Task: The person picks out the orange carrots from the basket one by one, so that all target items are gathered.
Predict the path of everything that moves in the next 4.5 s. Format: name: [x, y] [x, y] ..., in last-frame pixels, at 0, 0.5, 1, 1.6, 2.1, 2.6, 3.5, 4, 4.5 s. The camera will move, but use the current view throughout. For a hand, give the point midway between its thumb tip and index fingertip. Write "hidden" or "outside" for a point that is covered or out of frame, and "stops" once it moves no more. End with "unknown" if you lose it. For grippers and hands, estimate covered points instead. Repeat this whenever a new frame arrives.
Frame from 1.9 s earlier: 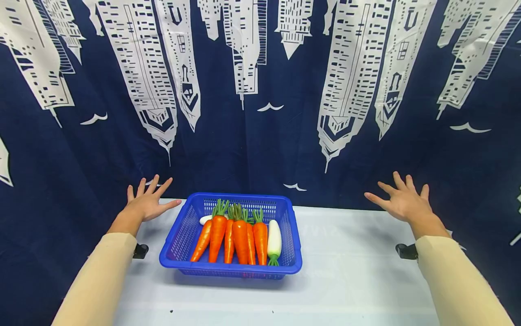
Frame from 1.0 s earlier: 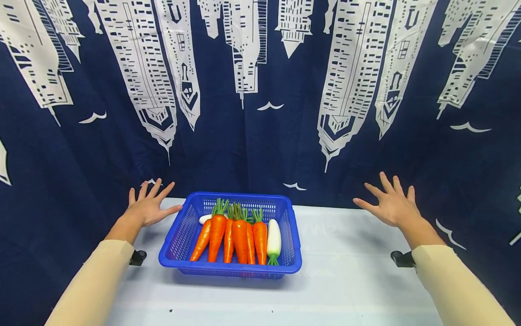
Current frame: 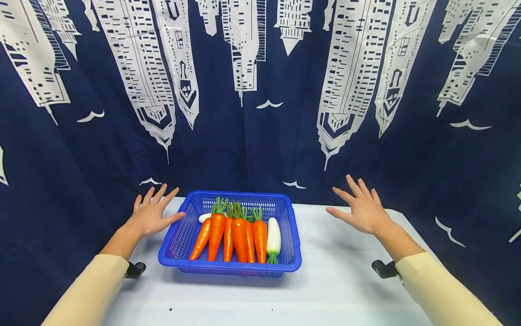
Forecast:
right hand: [337, 199] [315, 205] [301, 210] [286, 216] [275, 218] [264, 215] [260, 217] [260, 222] [260, 225]

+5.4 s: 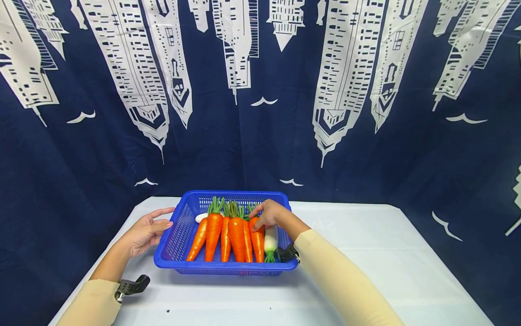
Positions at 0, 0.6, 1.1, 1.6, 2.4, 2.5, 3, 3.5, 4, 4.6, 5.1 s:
orange carrot with green top: [257, 235] [258, 234] [258, 229] [259, 225] [267, 219] [267, 219] [275, 218] [286, 218] [298, 218] [309, 224] [313, 230]
right hand: [257, 225] [257, 224] [258, 217] [259, 211] [268, 203] [269, 203] [278, 201] [289, 201] [303, 200] [313, 207] [318, 214]

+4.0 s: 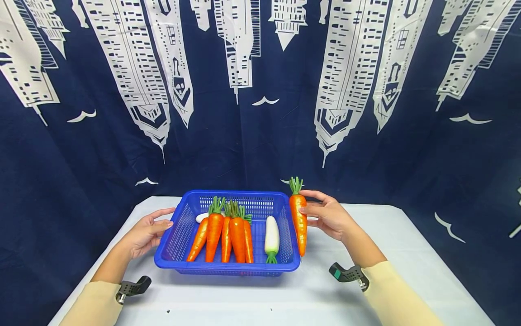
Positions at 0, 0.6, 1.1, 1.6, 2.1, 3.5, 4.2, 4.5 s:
orange carrot with green top: [300, 218] [310, 225] [313, 230] [316, 234] [319, 239] stops
right hand: [304, 201] [315, 208] [320, 214] [322, 220] [324, 227] stops

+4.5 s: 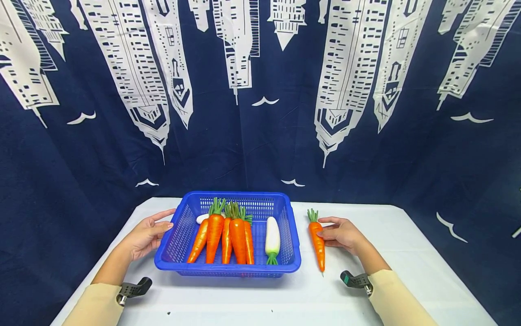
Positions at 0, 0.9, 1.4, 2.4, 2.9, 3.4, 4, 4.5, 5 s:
orange carrot with green top: [317, 240] [316, 229] stops
right hand: [323, 229] [324, 226] [322, 223] [306, 219] [293, 221] [279, 223] [260, 231] [249, 227] [244, 225]

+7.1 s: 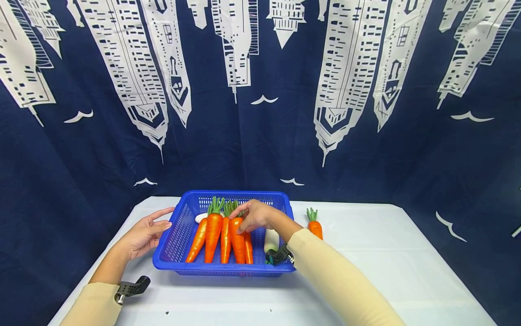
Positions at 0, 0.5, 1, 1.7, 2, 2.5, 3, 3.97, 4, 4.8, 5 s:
orange carrot with green top: [237, 235] [238, 235] [238, 233] [241, 227] [244, 223] [251, 217] [260, 217] [288, 217] [290, 217] [310, 220] [313, 222]
right hand: [239, 227] [239, 227] [240, 225] [243, 213] [249, 207] [256, 199] [265, 197] [295, 197] [296, 197] [315, 201] [319, 204]

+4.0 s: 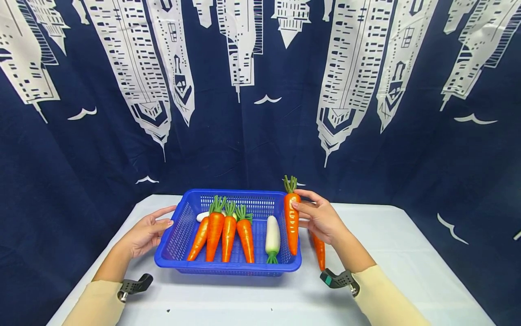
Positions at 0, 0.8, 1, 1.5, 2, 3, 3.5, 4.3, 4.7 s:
orange carrot with green top: [292, 217] [312, 221] [315, 223] [324, 227] [331, 233] [332, 240] stops
right hand: [299, 197] [317, 202] [321, 204] [329, 209] [335, 217] [335, 226] stops

